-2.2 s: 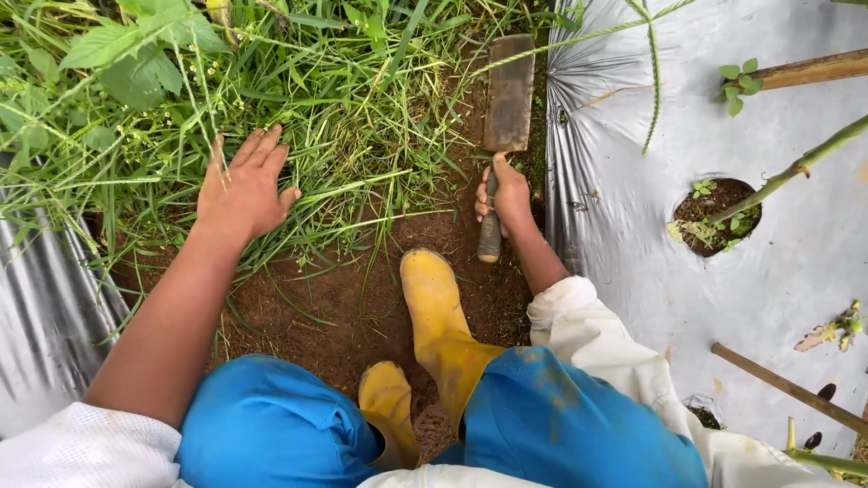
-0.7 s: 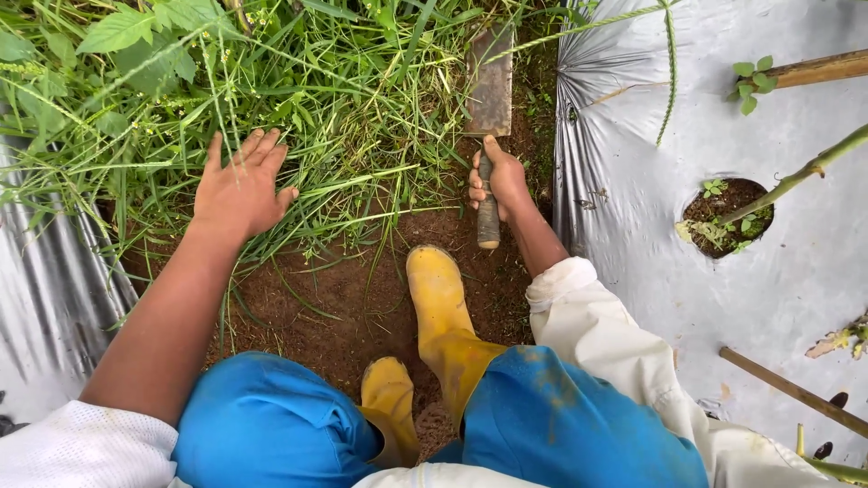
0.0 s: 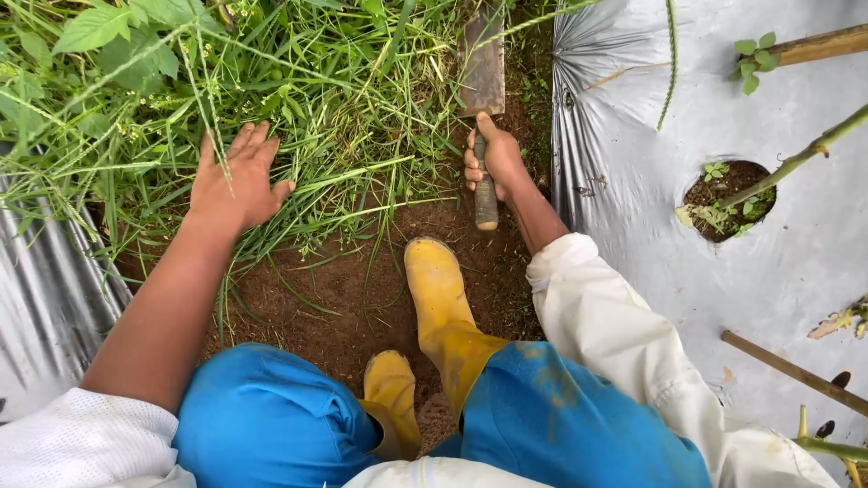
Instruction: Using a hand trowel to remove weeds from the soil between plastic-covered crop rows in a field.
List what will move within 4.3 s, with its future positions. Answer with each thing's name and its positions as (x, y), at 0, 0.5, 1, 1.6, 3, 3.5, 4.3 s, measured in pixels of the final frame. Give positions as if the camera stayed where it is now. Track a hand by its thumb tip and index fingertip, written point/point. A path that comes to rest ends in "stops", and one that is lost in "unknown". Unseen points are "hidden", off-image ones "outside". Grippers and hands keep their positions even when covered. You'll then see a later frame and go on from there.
metal hand trowel with wooden handle: (483, 95) (478, 100) (480, 121) (469, 117) (462, 123) (406, 180) (484, 151)
left hand: (288, 184)/(275, 143) (281, 191)/(272, 147) (281, 190)/(270, 150) (279, 189)/(268, 148) (331, 143)/(324, 117) (411, 166)/(413, 116) (348, 144)/(328, 102)
right hand: (484, 112)/(469, 144) (480, 125)/(461, 154) (484, 150)/(469, 181) (474, 146)/(461, 177) (455, 150)/(447, 180) (403, 216)/(415, 230) (479, 194)/(475, 214)

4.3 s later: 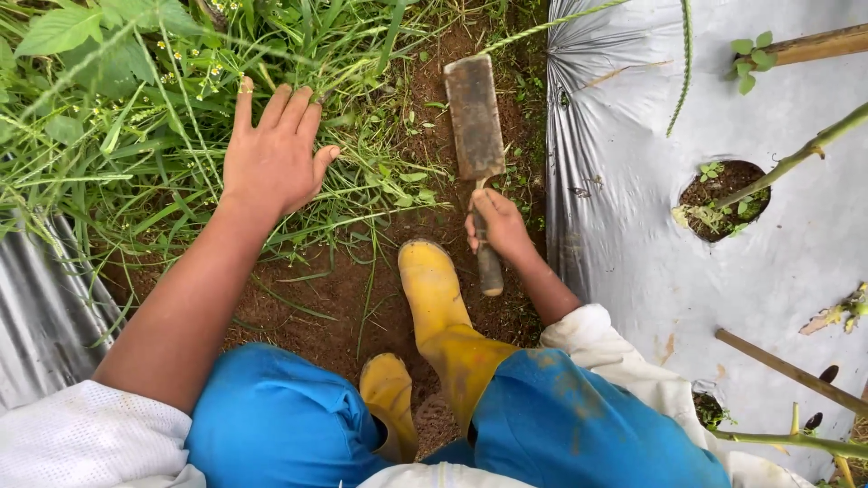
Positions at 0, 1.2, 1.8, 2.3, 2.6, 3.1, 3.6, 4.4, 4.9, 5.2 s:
metal hand trowel with wooden handle: (479, 149) (463, 108) (451, 134) (448, 163) (456, 166) (469, 146) (486, 109) (452, 116) (441, 125) (457, 120)
left hand: (339, 146)/(317, 102) (286, 187)/(266, 148) (277, 195)/(255, 154) (265, 199)/(242, 160) (264, 199)/(244, 160) (263, 205)/(246, 164) (261, 206)/(247, 165) (260, 206)/(247, 168) (263, 209)/(246, 170) (264, 208)/(242, 174)
right hand: (474, 193)/(471, 214) (466, 141)/(466, 163) (460, 168)/(464, 192) (460, 202)/(472, 220) (464, 207)/(478, 219) (468, 179)/(464, 197) (479, 142)/(472, 161) (450, 155)/(451, 173) (443, 171)/(450, 182) (449, 158)/(447, 162)

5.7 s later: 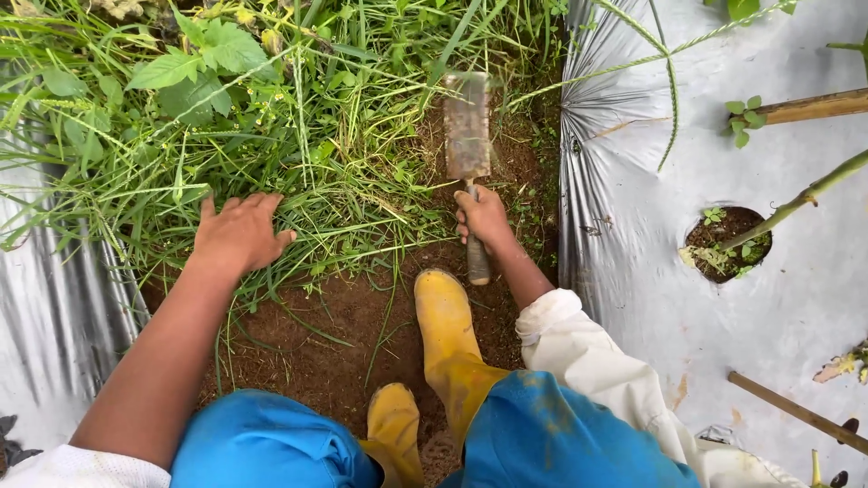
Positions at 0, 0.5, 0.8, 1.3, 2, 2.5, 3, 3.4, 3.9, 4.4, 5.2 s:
metal hand trowel with wooden handle: (468, 155) (477, 142) (454, 169) (493, 160) (488, 151) (508, 142) (513, 150) (490, 152) (504, 138) (494, 138) (501, 143)
right hand: (457, 193)/(459, 205) (464, 185)/(464, 194) (453, 210)/(455, 217) (469, 198)/(468, 207) (475, 192)/(474, 199) (485, 184)/(482, 191) (491, 190)/(487, 200) (477, 192)/(477, 200) (484, 178)/(479, 187) (485, 182)/(484, 191) (490, 184)/(490, 193)

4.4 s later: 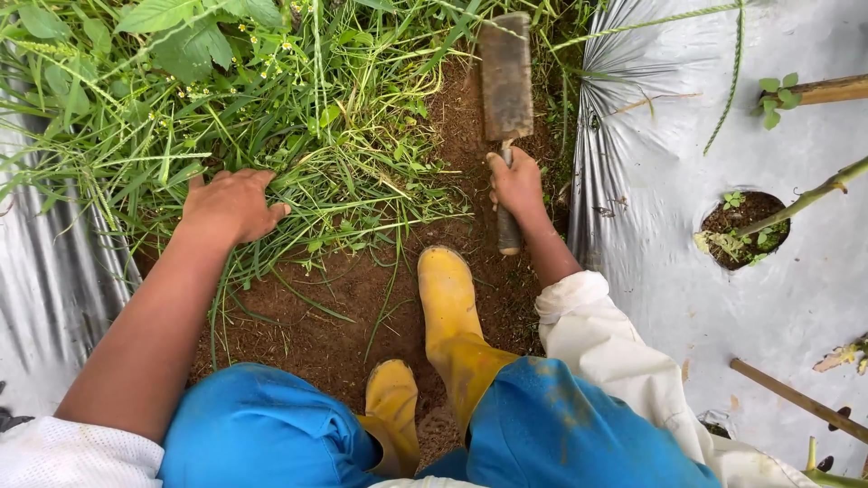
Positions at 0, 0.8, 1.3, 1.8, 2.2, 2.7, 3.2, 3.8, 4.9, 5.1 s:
metal hand trowel with wooden handle: (507, 111) (514, 117) (511, 120) (500, 123) (494, 122) (478, 130) (458, 141) (557, 91) (536, 78) (478, 118)
left hand: (286, 204)/(269, 179) (286, 204)/(268, 179) (286, 205)/(268, 181) (284, 204)/(268, 181) (283, 205)/(266, 182) (280, 206)/(264, 182) (278, 208)/(259, 186) (270, 213)/(252, 186) stops
right hand: (495, 157)/(493, 167) (500, 160)/(499, 169) (501, 165)/(499, 172) (483, 165)/(483, 172) (485, 167)/(484, 177) (471, 166)/(470, 180) (460, 186)/(464, 191) (538, 158)/(540, 158) (505, 140)/(512, 141) (487, 175)/(488, 171)

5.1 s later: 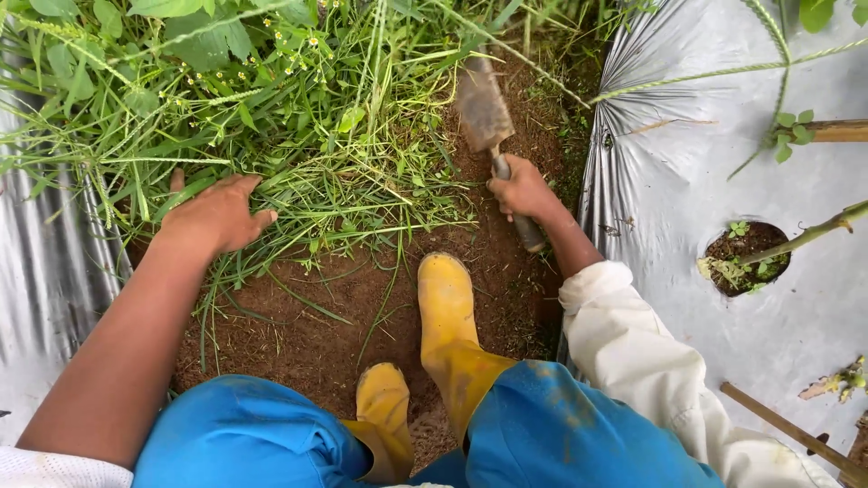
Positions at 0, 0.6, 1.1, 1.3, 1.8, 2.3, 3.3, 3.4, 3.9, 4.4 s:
metal hand trowel with wooden handle: (488, 127) (530, 101) (504, 120) (519, 118) (473, 144) (510, 99) (499, 110) (471, 149) (544, 142) (561, 162)
right hand: (493, 185)/(494, 181) (500, 163)/(505, 162) (493, 182)/(496, 181) (491, 178)/(496, 177) (475, 197)/(483, 197) (478, 158)/(483, 155) (480, 185)/(482, 180) (480, 202)/(485, 198) (509, 198)/(516, 198) (539, 207)/(535, 223)

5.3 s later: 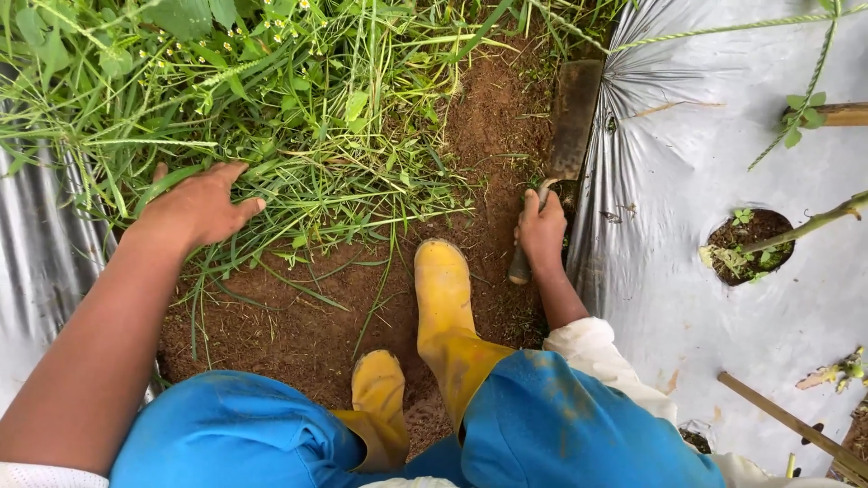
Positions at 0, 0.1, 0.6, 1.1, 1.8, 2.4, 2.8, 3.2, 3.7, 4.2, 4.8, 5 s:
metal hand trowel with wooden handle: (568, 146) (567, 147) (561, 143) (596, 143) (545, 170) (543, 192) (555, 221) (538, 189) (500, 95) (470, 100) (490, 95) (480, 117)
left hand: (263, 198)/(244, 158) (263, 198)/(243, 159) (262, 198)/(242, 158) (263, 199)/(243, 158) (262, 202)/(241, 158) (256, 205)/(236, 161) (254, 206)/(233, 160) (252, 207)/(232, 159) (252, 209)/(230, 162) (253, 207)/(230, 164) (256, 230)/(241, 180) (272, 224)/(245, 179)
right hand: (531, 192)/(532, 208) (530, 192)/(531, 209) (531, 192)/(536, 210) (539, 195)/(545, 203) (522, 215)/(523, 236) (518, 236)/(522, 255) (526, 264)/(529, 286) (516, 235)/(513, 248) (499, 130)/(488, 159) (471, 139)/(483, 159) (482, 139)/(487, 142) (483, 166)/(487, 166)

